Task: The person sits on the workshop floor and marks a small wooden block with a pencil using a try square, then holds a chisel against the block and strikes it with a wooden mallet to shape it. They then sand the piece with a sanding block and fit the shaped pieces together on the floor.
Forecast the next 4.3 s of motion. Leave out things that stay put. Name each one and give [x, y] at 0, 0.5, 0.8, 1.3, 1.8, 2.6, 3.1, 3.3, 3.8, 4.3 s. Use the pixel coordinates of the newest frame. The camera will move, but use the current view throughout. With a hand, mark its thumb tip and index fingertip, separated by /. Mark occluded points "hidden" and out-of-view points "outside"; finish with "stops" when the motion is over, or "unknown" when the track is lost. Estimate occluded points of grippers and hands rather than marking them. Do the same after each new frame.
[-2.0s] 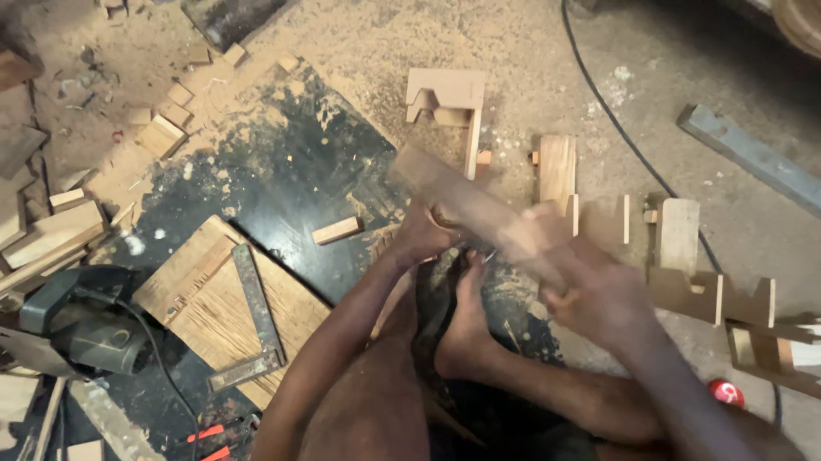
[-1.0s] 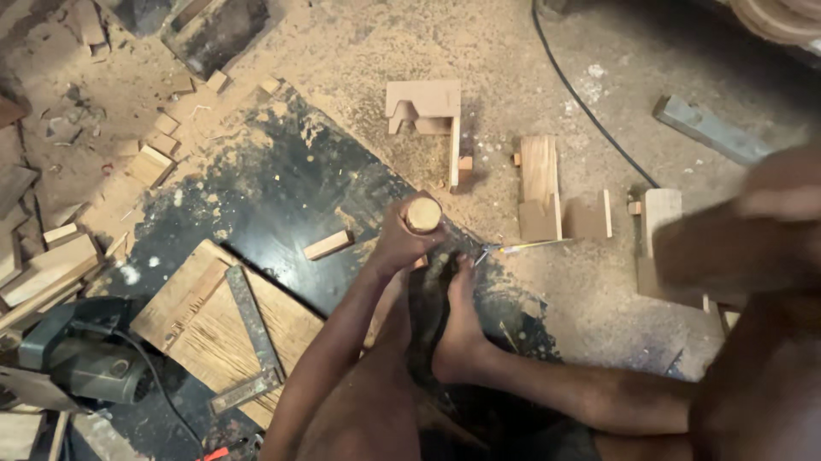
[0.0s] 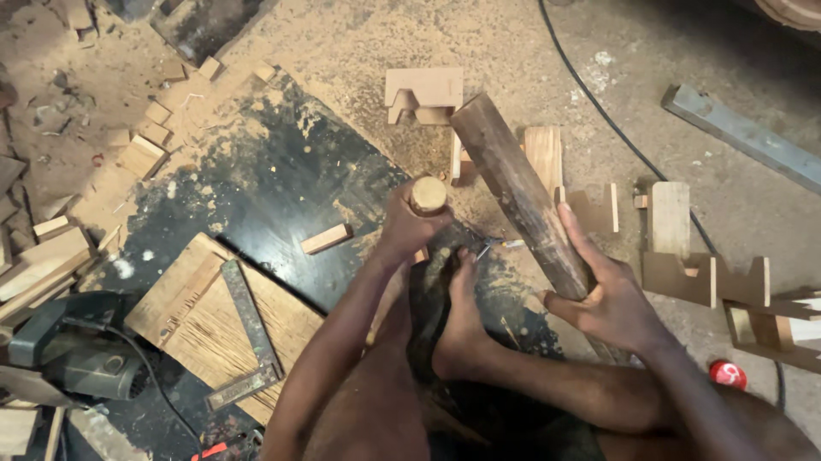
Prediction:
chisel with round wooden handle: [428, 197] [438, 213] [439, 213] [436, 208] [432, 215] [432, 229] [430, 231] [441, 222] [442, 228] [448, 220]
long dark wooden mallet club: [532, 218] [533, 221] [533, 225] [532, 224] [528, 224] [496, 233] [488, 238] [531, 198] [503, 238] [523, 240]
left hand: [455, 217]/[447, 203] [461, 231]/[454, 215] [460, 229]/[453, 210] [458, 226]/[453, 208] [457, 232]/[452, 216] [462, 239]/[451, 221] [463, 241]/[452, 212] [462, 238]/[455, 219] [468, 234]/[458, 209] [464, 233]/[459, 215]
right hand: [543, 300]/[564, 205] [537, 303]/[563, 206] [541, 309]/[561, 210] [540, 310]/[564, 212] [537, 311]/[556, 212] [544, 311]/[538, 231] [542, 300]/[522, 242] [547, 321]/[550, 238] [554, 321]/[545, 236] [548, 327]/[558, 239]

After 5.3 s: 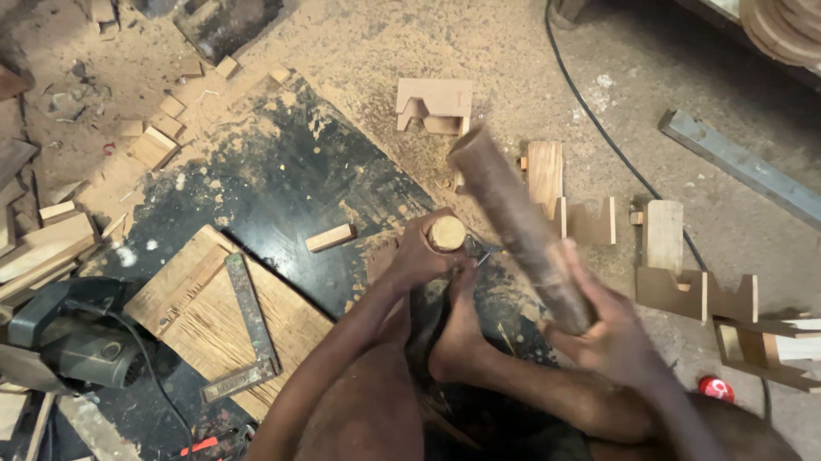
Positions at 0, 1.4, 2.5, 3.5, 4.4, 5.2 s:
chisel with round wooden handle: [446, 234] [452, 238] [439, 219] [440, 221] hidden [442, 231]
long dark wooden mallet club: [530, 241] [711, 295] [614, 219] [658, 208] [473, 236] [521, 237]
left hand: [468, 256]/[460, 240] [470, 260]/[465, 241] [462, 235]/[457, 224] [459, 240]/[453, 229] [461, 243]/[452, 213] [462, 247]/[455, 232]
right hand: [499, 289]/[479, 246] [474, 265]/[413, 271] [548, 308]/[597, 222] [580, 306]/[616, 245] [511, 291]/[500, 238] [541, 323]/[568, 245]

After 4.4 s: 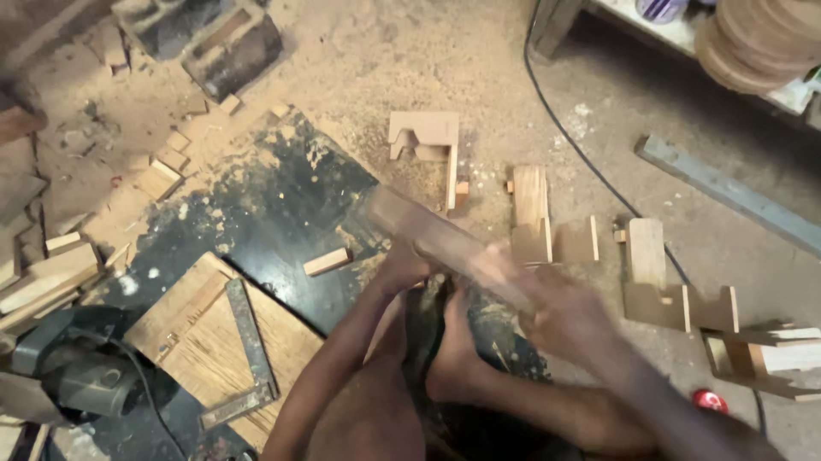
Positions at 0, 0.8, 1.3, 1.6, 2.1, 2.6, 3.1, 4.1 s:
chisel with round wooden handle: hidden [435, 253] [430, 242] [427, 235] [438, 262] [437, 263] [428, 274] [354, 261]
long dark wooden mallet club: [464, 256] [510, 256] [482, 276] [517, 255] [526, 247] [508, 271] [486, 286] [515, 304]
left hand: [453, 264]/[444, 235] [454, 268]/[448, 254] [456, 266]/[449, 239] [453, 261]/[448, 245] [460, 280]/[452, 265] [460, 281]/[455, 262] [456, 281]/[448, 248] [390, 256]/[377, 252]
right hand: [503, 309]/[491, 258] [534, 339]/[555, 262] [528, 330]/[523, 253] [531, 338]/[553, 257] [541, 337]/[568, 264] [541, 346]/[544, 264] [544, 346]/[533, 279] [440, 286]/[437, 252]

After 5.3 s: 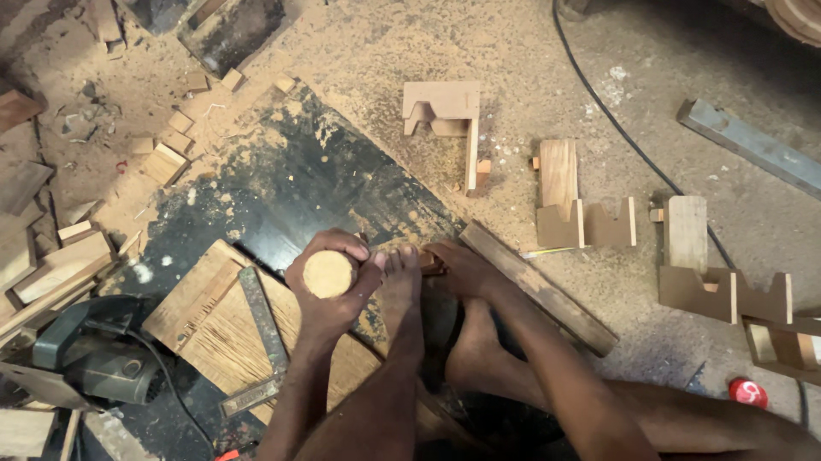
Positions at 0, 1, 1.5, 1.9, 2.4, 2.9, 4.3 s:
chisel with round wooden handle: [330, 274] [476, 230] [471, 215] [468, 213] [467, 210] [466, 210] [448, 245]
long dark wooden mallet club: [539, 288] [534, 281] [532, 279] [532, 280] [531, 279] [531, 277] [508, 255]
left hand: [380, 258]/[362, 253] [495, 250]/[489, 237] [490, 235]/[487, 212] [487, 234]/[486, 214] [487, 231]/[485, 213] [487, 230]/[484, 212] [480, 256]/[472, 224]
right hand: [432, 276]/[427, 249] [537, 312]/[546, 276] [538, 312]/[548, 273] [537, 311]/[548, 273] [537, 311]/[548, 272] [537, 310]/[548, 271] [564, 326]/[555, 247]

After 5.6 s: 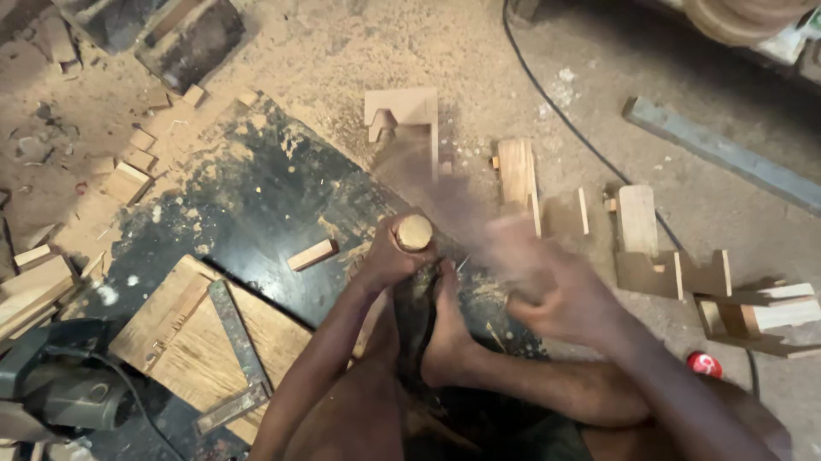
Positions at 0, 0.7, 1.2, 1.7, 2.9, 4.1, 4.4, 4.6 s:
chisel with round wooden handle: [413, 233] [408, 232] [409, 231] [411, 236] [312, 265] [286, 287] stops
long dark wooden mallet club: [475, 230] [510, 232] [523, 233] [495, 218] [498, 274] [493, 278] stops
small reddish wooden block: [398, 265] [398, 265] [398, 265] [398, 265] [398, 265] [386, 263] [386, 260] [383, 253]
left hand: [435, 248]/[427, 232] [434, 244]/[424, 232] [436, 244]/[428, 236] [435, 254]/[428, 236] [363, 256]/[348, 251] [333, 276]/[313, 272] stops
right hand: [521, 309]/[504, 242] [523, 305]/[538, 214] [524, 303]/[551, 218] [514, 310]/[522, 232] [467, 279]/[476, 253] [399, 270]/[406, 240] [396, 278]/[393, 254] [396, 276]/[395, 256]

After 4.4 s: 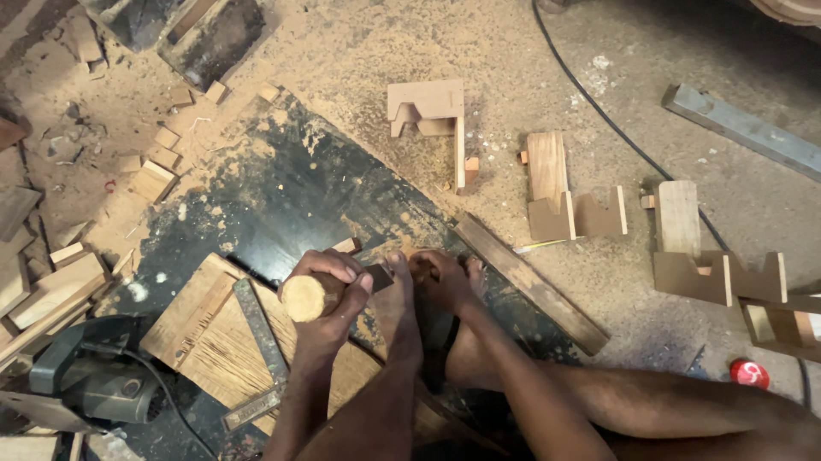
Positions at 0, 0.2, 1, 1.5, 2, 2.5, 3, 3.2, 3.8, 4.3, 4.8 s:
chisel with round wooden handle: [319, 293] [314, 294] [327, 290] [452, 245] [457, 230] [437, 227] [413, 226] [409, 226] [410, 228] [465, 219] [458, 221]
left hand: [367, 279]/[347, 276] [365, 281]/[344, 276] [382, 276]/[364, 272] [478, 261]/[470, 245] [479, 245]/[472, 233] [464, 237]/[452, 230] [445, 235]/[434, 227] [444, 235]/[431, 228] [448, 238]/[436, 229] [485, 238]/[478, 223] [482, 237]/[471, 225]
right hand: [422, 278]/[419, 253] [422, 275]/[421, 254] [427, 273]/[424, 255] [433, 271]/[432, 254] [443, 261]/[439, 235] [440, 275]/[448, 247] [436, 281]/[441, 254] [434, 276]/[438, 246] [427, 265]/[419, 241] [502, 296]/[509, 258] [515, 305]/[517, 265]

